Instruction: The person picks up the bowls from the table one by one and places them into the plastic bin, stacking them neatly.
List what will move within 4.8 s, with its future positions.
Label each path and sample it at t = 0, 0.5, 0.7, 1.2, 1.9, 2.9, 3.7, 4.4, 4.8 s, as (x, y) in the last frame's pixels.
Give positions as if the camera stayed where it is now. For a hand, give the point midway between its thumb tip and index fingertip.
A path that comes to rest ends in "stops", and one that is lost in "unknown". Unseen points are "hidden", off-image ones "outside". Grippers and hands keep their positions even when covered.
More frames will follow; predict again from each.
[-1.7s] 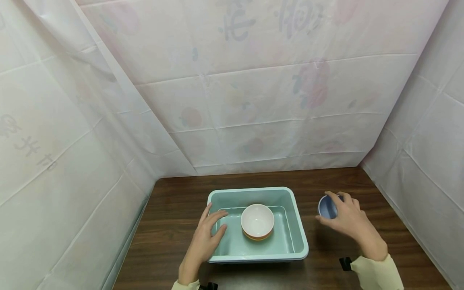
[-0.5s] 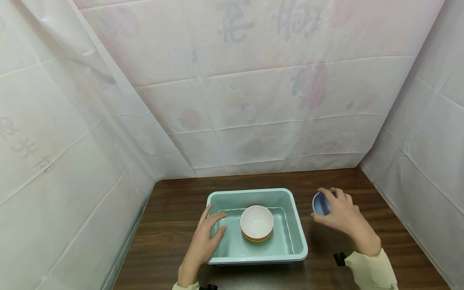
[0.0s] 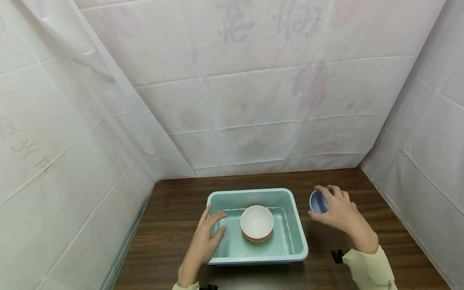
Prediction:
small blue bowl: (321, 201) (318, 198) (316, 197) (312, 196) (306, 193) (296, 190) (281, 193) (267, 198) (261, 203)
right hand: (307, 201) (303, 197) (302, 195) (299, 194) (293, 190) (282, 187) (265, 192) (251, 199) (246, 205)

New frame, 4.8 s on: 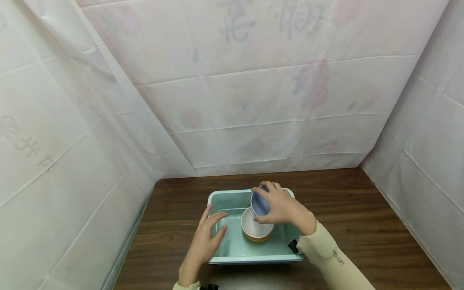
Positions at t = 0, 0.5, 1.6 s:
small blue bowl: (262, 202) (258, 208) (254, 217)
right hand: (247, 205) (243, 211) (239, 222)

